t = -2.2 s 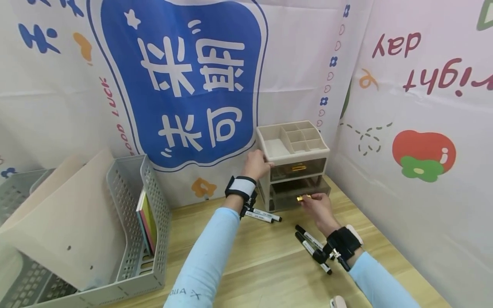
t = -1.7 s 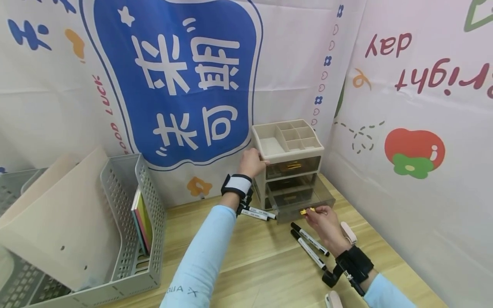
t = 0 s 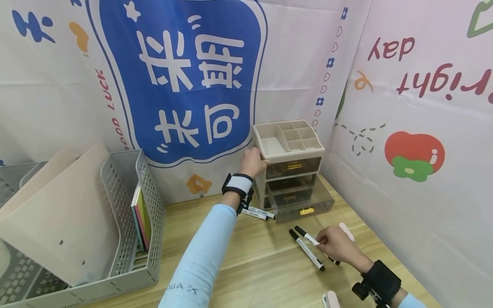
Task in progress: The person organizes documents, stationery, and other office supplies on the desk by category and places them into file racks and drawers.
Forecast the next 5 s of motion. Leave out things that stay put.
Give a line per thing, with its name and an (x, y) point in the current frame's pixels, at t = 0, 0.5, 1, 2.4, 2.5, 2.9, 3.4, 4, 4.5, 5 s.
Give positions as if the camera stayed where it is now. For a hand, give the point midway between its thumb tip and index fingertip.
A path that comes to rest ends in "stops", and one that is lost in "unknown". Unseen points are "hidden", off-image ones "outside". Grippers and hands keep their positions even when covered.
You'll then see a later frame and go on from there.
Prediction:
white marker with black cap: (316, 244) (302, 235) (287, 205) (272, 200) stops
right hand: (307, 246) (294, 234) (279, 204) (268, 197) (268, 193) (281, 201) (298, 241) (299, 250) stops

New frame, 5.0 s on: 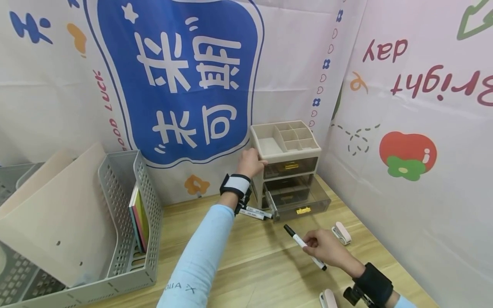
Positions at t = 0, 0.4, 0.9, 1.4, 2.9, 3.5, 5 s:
white marker with black cap: (305, 247) (303, 236) (295, 215) (288, 202) (275, 201) hidden (275, 199)
left hand: (257, 161) (257, 161) (257, 160) (257, 161) (257, 160) (246, 172) (220, 211)
right hand: (295, 247) (293, 236) (287, 214) (280, 202) (268, 194) (248, 208) (252, 232)

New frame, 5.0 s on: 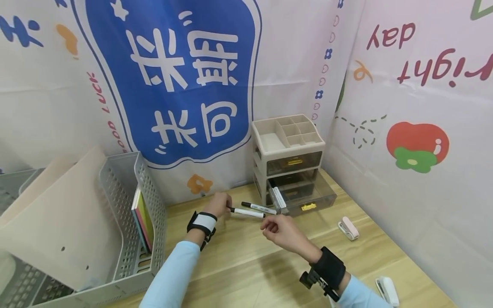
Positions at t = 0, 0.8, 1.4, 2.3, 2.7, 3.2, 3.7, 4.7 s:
white marker with black cap: (247, 213) (256, 222) (286, 210) (288, 191) (283, 194) stops
left hand: (224, 210) (234, 212) (255, 200) (273, 212) (273, 211) (267, 214) (245, 207) (246, 205)
right hand: (256, 231) (253, 223) (281, 212) (282, 193) (280, 198) (280, 199) (281, 193) (285, 197)

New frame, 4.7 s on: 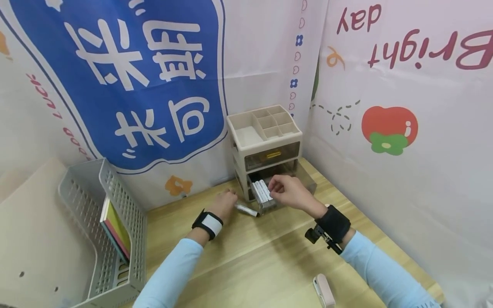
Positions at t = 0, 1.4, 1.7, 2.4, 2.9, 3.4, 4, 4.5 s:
white marker with black cap: (245, 210) (250, 214) (261, 201) (278, 185) (272, 185) (268, 189) stops
left hand: (226, 203) (230, 197) (233, 191) (254, 208) (254, 208) (254, 208) (236, 159) (237, 151)
right hand: (263, 193) (244, 210) (260, 202) (275, 188) (270, 187) (267, 190) (278, 187) (286, 199)

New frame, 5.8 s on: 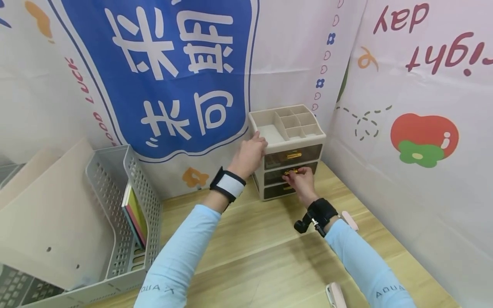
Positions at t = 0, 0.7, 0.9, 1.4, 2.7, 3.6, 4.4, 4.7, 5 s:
translucent drawer with gold handle: (283, 190) (287, 190) (286, 189) (292, 197) (297, 205) stops
small pink stapler: (349, 221) (349, 221) (349, 221) (349, 221) hidden (347, 222) (346, 223) (336, 208) (314, 202)
left hand: (258, 150) (257, 150) (256, 151) (256, 150) (256, 148) (269, 218) stops
right hand: (288, 171) (288, 184) (280, 186) (292, 199) (314, 207) (341, 219) (339, 220) (329, 206) (308, 200)

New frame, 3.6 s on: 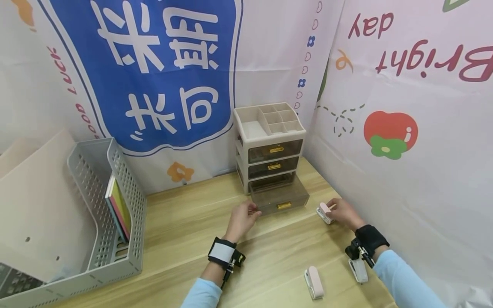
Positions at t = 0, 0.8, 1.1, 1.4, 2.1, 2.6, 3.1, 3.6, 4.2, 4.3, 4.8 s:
small pink stapler: (325, 213) (325, 214) (315, 200) (295, 195) (262, 194) (257, 199) stops
right hand: (320, 211) (318, 211) (309, 198) (289, 193) (256, 194) (255, 204) (257, 197) (293, 225) (308, 273) (307, 275) (304, 275)

